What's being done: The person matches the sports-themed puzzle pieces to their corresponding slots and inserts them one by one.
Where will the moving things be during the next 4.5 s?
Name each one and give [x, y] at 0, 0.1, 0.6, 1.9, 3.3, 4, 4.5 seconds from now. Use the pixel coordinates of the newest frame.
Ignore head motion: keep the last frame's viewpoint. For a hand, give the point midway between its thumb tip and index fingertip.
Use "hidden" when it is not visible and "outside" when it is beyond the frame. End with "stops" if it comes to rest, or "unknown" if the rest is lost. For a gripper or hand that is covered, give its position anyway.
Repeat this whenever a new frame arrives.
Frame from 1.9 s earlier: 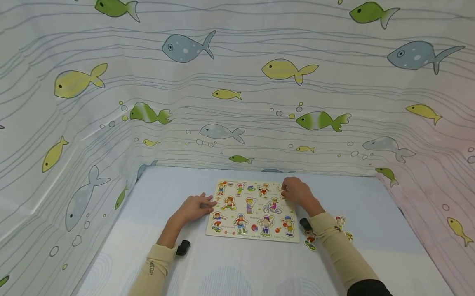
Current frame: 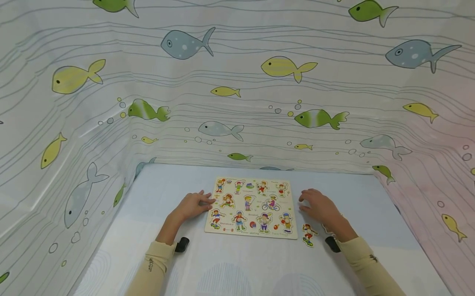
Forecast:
puzzle piece of blond child in purple: [327, 228] [327, 228] [327, 228] [326, 223] [307, 210] [287, 204] [271, 202]
right hand: [297, 207] [300, 206] [312, 209] [323, 228] [304, 214] [283, 206] [267, 205]

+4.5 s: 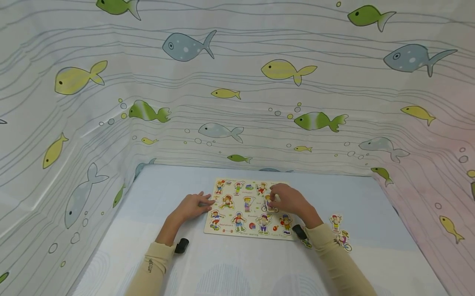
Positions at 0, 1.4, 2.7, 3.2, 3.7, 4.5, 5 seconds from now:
puzzle piece of blond child in purple: [270, 203] [248, 203] stops
right hand: [267, 206] [244, 205] [250, 205] [260, 207] [270, 207] [298, 212] [313, 218]

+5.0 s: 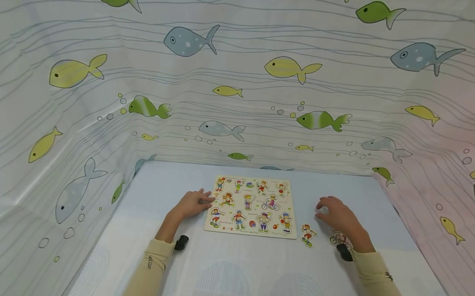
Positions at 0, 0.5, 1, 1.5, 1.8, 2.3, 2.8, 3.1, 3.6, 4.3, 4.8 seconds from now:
puzzle piece of child in green shirt: [336, 221] [336, 221] [336, 221] [336, 220] [329, 217] [313, 207] [294, 197] [282, 191] [266, 189] [249, 186] [240, 187]
right hand: [313, 215] [327, 223] [332, 224] [332, 223] [326, 219] [311, 208] [291, 200] [278, 196] [261, 192] [243, 186] [236, 186]

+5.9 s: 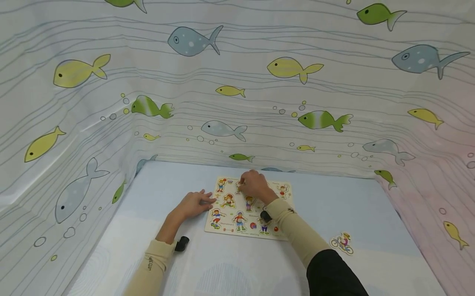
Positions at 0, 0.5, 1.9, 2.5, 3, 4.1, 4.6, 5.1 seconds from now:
right hand: [236, 187] [241, 187] [266, 209] [284, 215] [296, 225] [306, 239] [305, 238] [300, 235]

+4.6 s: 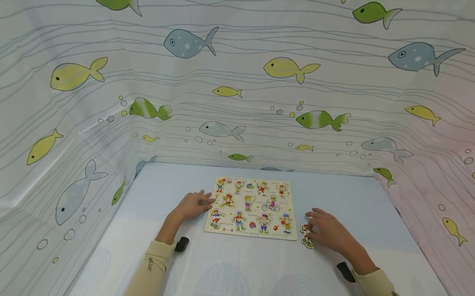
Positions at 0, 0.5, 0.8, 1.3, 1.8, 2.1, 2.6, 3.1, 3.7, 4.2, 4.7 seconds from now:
skateboarder puzzle piece: [307, 236] [303, 232] [294, 230] [277, 228] [262, 225] [255, 222] [241, 219] [231, 215] [219, 217] stops
right hand: [304, 237] [298, 234] [289, 232] [272, 228] [256, 223] [249, 219] [236, 216] [223, 214] [213, 216] [211, 219] [211, 219]

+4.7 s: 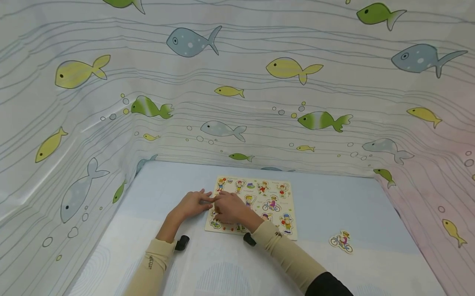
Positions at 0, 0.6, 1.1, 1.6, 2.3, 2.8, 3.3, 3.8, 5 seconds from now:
right hand: [212, 218] [212, 218] [222, 213] [231, 214] [246, 217] [259, 219] [271, 219] [286, 220] [313, 223]

